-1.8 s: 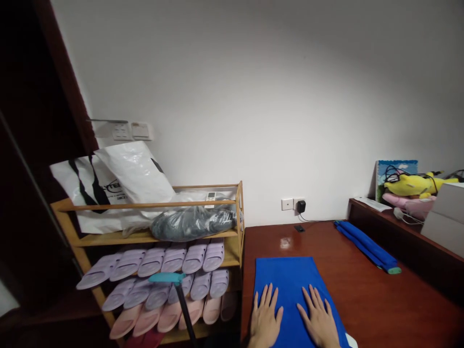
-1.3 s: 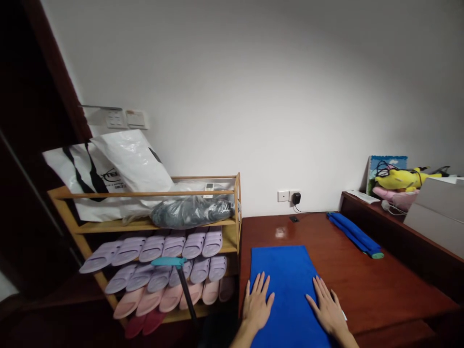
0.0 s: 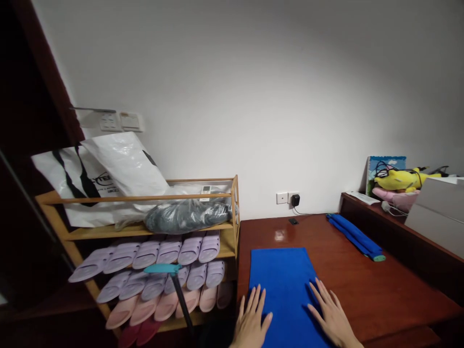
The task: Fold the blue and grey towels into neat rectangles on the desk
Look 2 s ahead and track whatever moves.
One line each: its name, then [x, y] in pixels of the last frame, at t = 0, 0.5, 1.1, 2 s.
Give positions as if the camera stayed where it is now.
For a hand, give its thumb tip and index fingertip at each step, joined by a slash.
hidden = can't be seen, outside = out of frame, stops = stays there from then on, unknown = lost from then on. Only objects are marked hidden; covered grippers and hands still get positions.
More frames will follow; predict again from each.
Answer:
left hand: [270, 314]/[265, 289] [269, 258]/[268, 247] [271, 257]/[268, 245] [272, 277]/[270, 260]
right hand: [311, 307]/[310, 284] [276, 258]/[276, 248] [282, 257]/[285, 246] [284, 277]/[286, 260]

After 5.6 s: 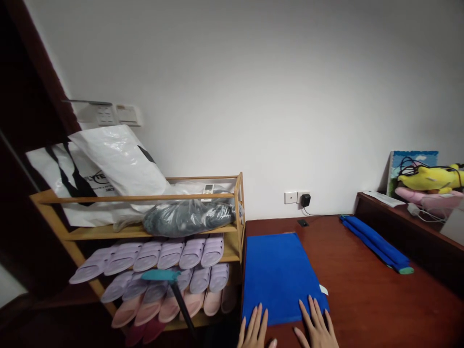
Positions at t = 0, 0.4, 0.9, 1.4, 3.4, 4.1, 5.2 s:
folded blue towel: [279, 274] [279, 269] [274, 246] stops
long blue towel: [375, 242] [375, 242] [375, 242] [375, 242] [375, 242] [374, 231] [360, 305]
left hand: [271, 337]/[269, 310] [262, 337]/[259, 311] [260, 292]/[256, 274] [260, 289]/[255, 271] [253, 286]/[253, 269] [255, 285]/[253, 269] [255, 308]/[260, 289]
right hand: [295, 328]/[299, 302] [306, 326]/[306, 301] [294, 285]/[296, 269] [292, 279]/[295, 265] [383, 258]/[383, 256] [379, 241]/[374, 234] [372, 316]/[367, 303]

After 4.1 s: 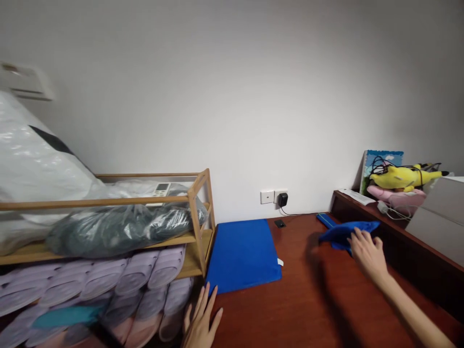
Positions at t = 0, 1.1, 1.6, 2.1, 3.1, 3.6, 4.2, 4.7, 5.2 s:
long blue towel: [349, 235] [334, 317] [325, 326] outside outside outside outside outside outside
left hand: [216, 311]/[216, 289] [211, 346]/[221, 317] unknown
right hand: [354, 246]/[349, 238] [346, 333]/[341, 315] [314, 327]/[304, 310] outside outside/[280, 331] [327, 332]/[312, 304] outside/[268, 336] [331, 346]/[324, 321] outside/[300, 326]

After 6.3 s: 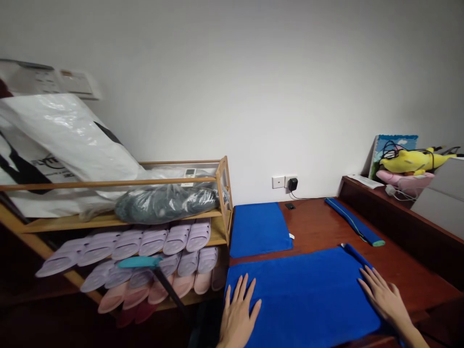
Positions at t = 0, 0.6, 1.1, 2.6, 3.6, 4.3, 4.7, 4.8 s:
long blue towel: [303, 295] [312, 290] [308, 296] [306, 285] [293, 270] [293, 272] stops
right hand: [365, 289]/[358, 274] [351, 295]/[346, 279] [387, 309]/[375, 292] [355, 284]/[355, 272] [346, 246]/[345, 244] [347, 246]/[347, 248] [350, 241]/[350, 240] [350, 241]/[350, 240]

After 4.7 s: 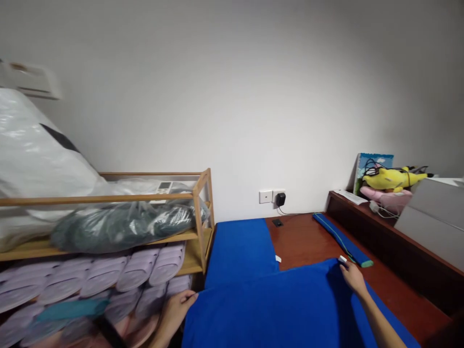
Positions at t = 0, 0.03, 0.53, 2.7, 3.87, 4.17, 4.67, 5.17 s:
long blue towel: [283, 312] [283, 312] [282, 302] [304, 325] stops
left hand: [203, 290]/[197, 298] [203, 289]/[198, 297] [202, 278]/[200, 289] outside/[234, 339] outside/[225, 316] [233, 301]/[228, 281] stops
right hand: [342, 264]/[341, 262] [342, 264]/[341, 262] [338, 255]/[340, 251] [346, 344]/[337, 316] [339, 319]/[336, 292] [278, 318]/[277, 290] [338, 272]/[341, 264] [340, 267]/[344, 257]

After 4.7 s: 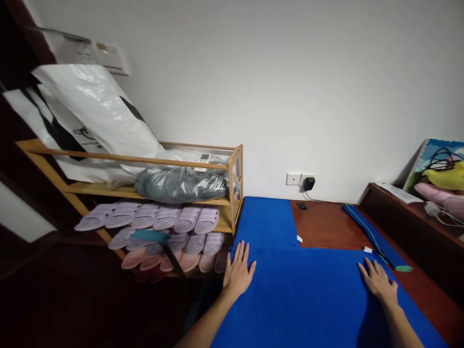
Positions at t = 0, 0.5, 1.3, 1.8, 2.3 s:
left hand: [253, 261]/[248, 244] [254, 261]/[249, 244] [255, 265]/[253, 246] [248, 315]/[247, 288] [244, 279]/[242, 258]
right hand: [360, 265]/[365, 258] [363, 261]/[370, 253] [342, 281]/[345, 262] unknown

